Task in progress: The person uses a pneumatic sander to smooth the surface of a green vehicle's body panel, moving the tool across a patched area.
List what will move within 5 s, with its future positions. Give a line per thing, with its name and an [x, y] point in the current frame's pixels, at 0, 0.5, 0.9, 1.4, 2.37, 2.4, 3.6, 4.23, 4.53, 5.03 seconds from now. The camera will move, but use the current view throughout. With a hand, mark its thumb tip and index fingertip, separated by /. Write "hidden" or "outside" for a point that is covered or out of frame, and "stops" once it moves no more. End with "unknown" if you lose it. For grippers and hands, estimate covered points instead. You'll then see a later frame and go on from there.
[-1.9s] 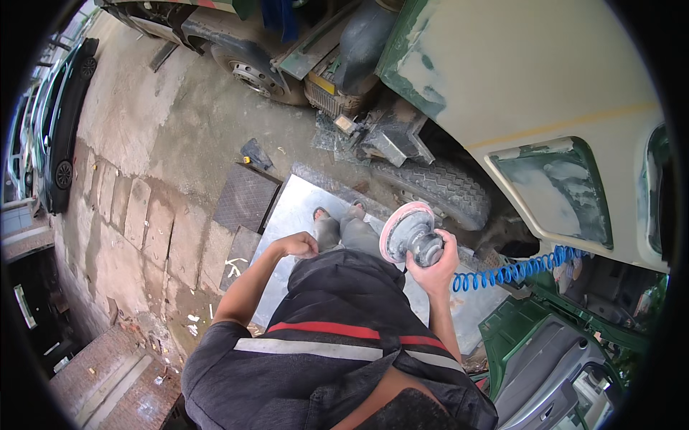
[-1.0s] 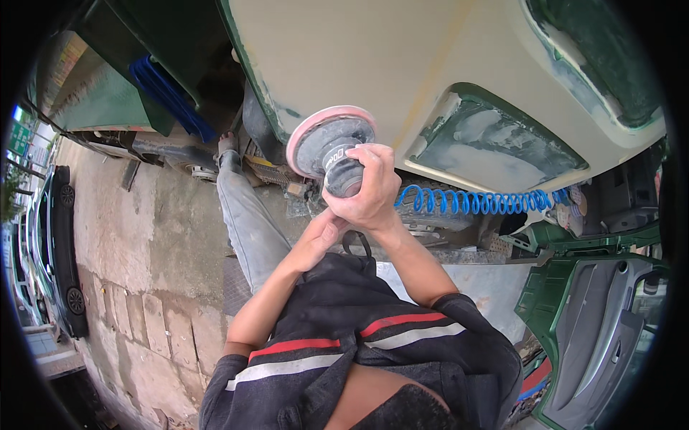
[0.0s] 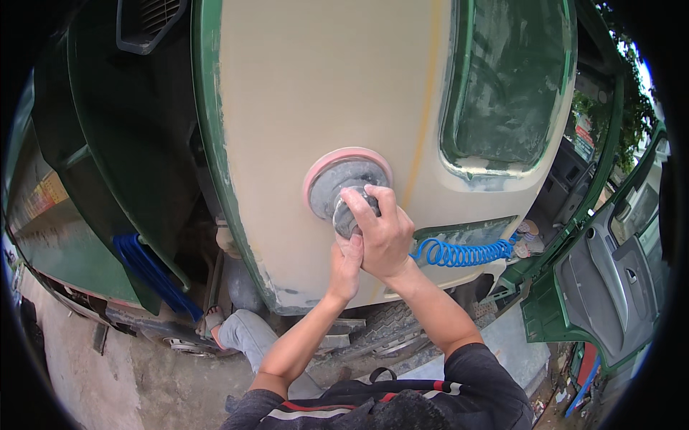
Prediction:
grey pneumatic orbital sander with pink pad: [350, 193] [348, 10] outside [353, 2] outside outside outside [298, 121] outside [276, 20]
left hand: [351, 235]/[357, 207] [364, 8]/[405, 30] outside/[417, 9] outside/[418, 19] outside/[378, 0] outside/[375, 2] [391, 12]/[403, 22] [330, 184]/[370, 124] [357, 11]/outside [306, 39]/[353, 11]
right hand: [347, 224]/[345, 193] [357, 18]/outside outside [363, 4]/outside outside outside [351, 4]/outside [304, 127]/[290, 101] outside [294, 28]/outside

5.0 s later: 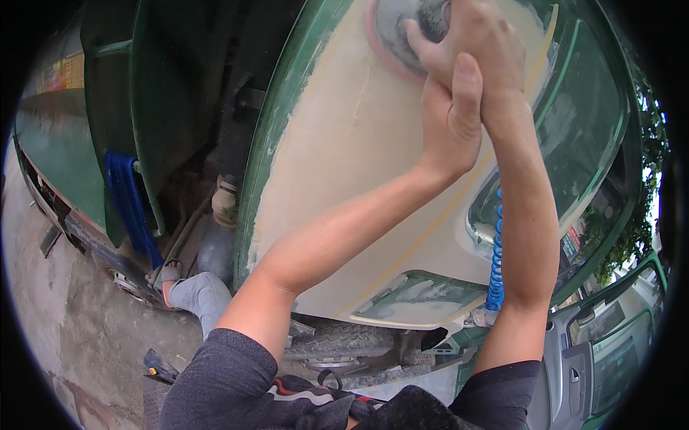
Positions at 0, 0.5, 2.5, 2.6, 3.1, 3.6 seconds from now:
grey pneumatic orbital sander with pink pad: [418, 27] [379, 59] [433, 34] [405, 35] [432, 28] [338, 107]
left hand: [455, 69]/[479, 60] [410, 106]/[451, 81] unknown
right hand: [423, 42]/[439, 11] [390, 83]/[394, 50] [448, 3]/outside [431, 15]/outside [439, 3]/outside [331, 127]/[312, 98]

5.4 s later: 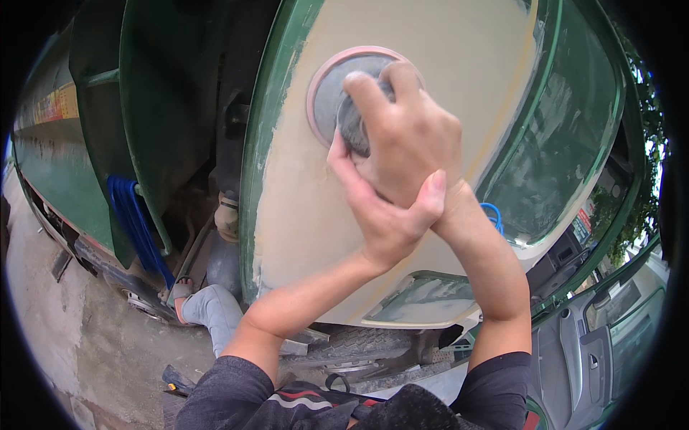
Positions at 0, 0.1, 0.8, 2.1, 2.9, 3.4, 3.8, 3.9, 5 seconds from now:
grey pneumatic orbital sander with pink pad: [362, 107] [388, 79] [422, 83] [493, 49] [475, 47] [477, 55] [449, 57] [462, 57] [451, 41]
left hand: [435, 196]/[359, 134] [473, 142]/[388, 78] [482, 199]/[400, 126] [540, 112]/[476, 44] [515, 99]/[451, 42] [518, 100]/[452, 41] [499, 104]/[432, 41] [503, 108]/[438, 45] [488, 82]/[421, 29]
right hand: [366, 143]/[366, 111] [388, 95]/[397, 61] [415, 117]/[429, 87] [456, 59]/[473, 45] [450, 53]/[472, 37] [448, 51]/[475, 34] [416, 48]/[440, 29] [424, 54]/[450, 36] [408, 39]/[442, 14]

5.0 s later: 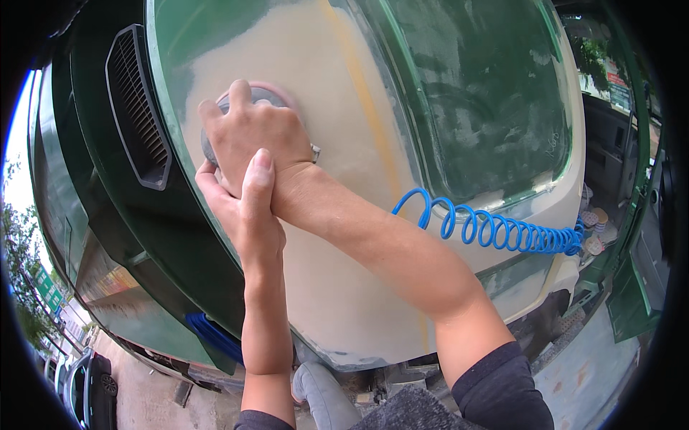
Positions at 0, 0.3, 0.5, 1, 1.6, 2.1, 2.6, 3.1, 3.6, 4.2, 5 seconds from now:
grey pneumatic orbital sander with pink pad: [248, 126] [267, 94] [246, 124] [264, 116] [268, 141] [267, 183] [283, 107] [290, 154] [300, 186] [333, 224] [344, 239]
left hand: [261, 148]/[229, 139] [282, 120]/[241, 115] [267, 145]/[233, 136] [337, 148]/[260, 132] [339, 175]/[271, 152] [329, 208]/[267, 192] [371, 113]/[287, 109] [387, 166]/[293, 152] [399, 214]/[300, 194] [426, 268]/[336, 238] [426, 288]/[347, 256]
right hand: [232, 151]/[231, 110] [245, 126]/[254, 85] [231, 149]/[233, 111] [271, 140]/[274, 97] [279, 152]/[272, 112] [276, 189]/[267, 164] [290, 110]/[274, 72] [299, 158]/[274, 125] [316, 197]/[294, 162] [338, 241]/[316, 215] [348, 266]/[329, 240]

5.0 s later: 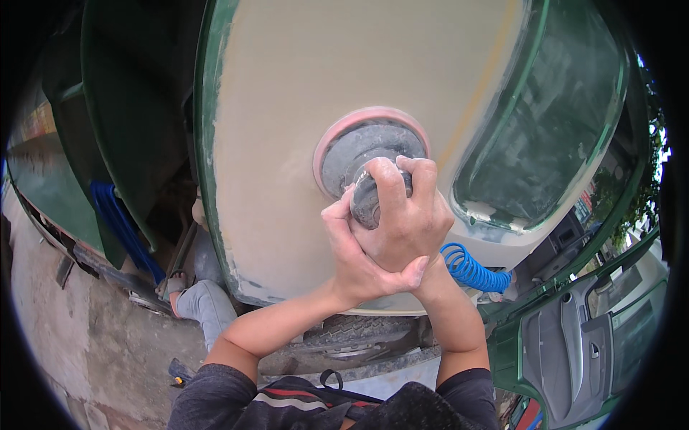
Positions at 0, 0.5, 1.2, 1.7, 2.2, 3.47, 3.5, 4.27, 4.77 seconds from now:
grey pneumatic orbital sander with pink pad: [375, 170] [408, 77] outside [444, 24] [428, 69] [423, 76] [417, 91] [430, 89] [399, 126]
left hand: [425, 264]/[362, 190] [483, 185]/[402, 88] [574, 72]/outside [565, 73]/outside [515, 144]/[458, 43] [490, 162]/[400, 74] [471, 192]/[387, 100] [513, 167]/[443, 53] [453, 219]/[386, 128]
right hand: [357, 202]/[372, 164] [399, 104]/[425, 55] outside outside [423, 71]/[443, 35] [414, 92]/[437, 66] [401, 114]/[422, 90] [423, 80]/[450, 52] [384, 145]/[413, 116]

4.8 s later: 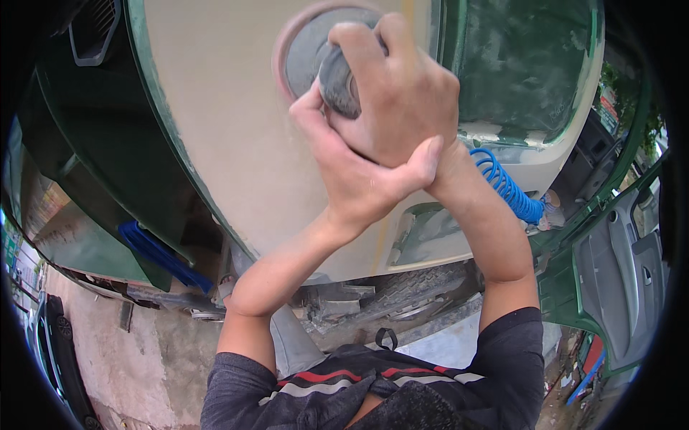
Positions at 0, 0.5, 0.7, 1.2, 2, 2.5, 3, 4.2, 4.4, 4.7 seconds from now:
grey pneumatic orbital sander with pink pad: [338, 67] [338, 120] [337, 138] [336, 81] outside [268, 115] [250, 72] outside outside outside
left hand: [437, 145]/[333, 75] outside [410, 217]/[325, 156] outside [456, 12]/outside [360, 154]/[269, 122] [336, 104]/[255, 83] outside outside outside
right hand: [336, 91]/[346, 51] outside [329, 165]/[334, 140] outside outside [280, 131]/[263, 95] [261, 88]/[252, 54] outside outside outside

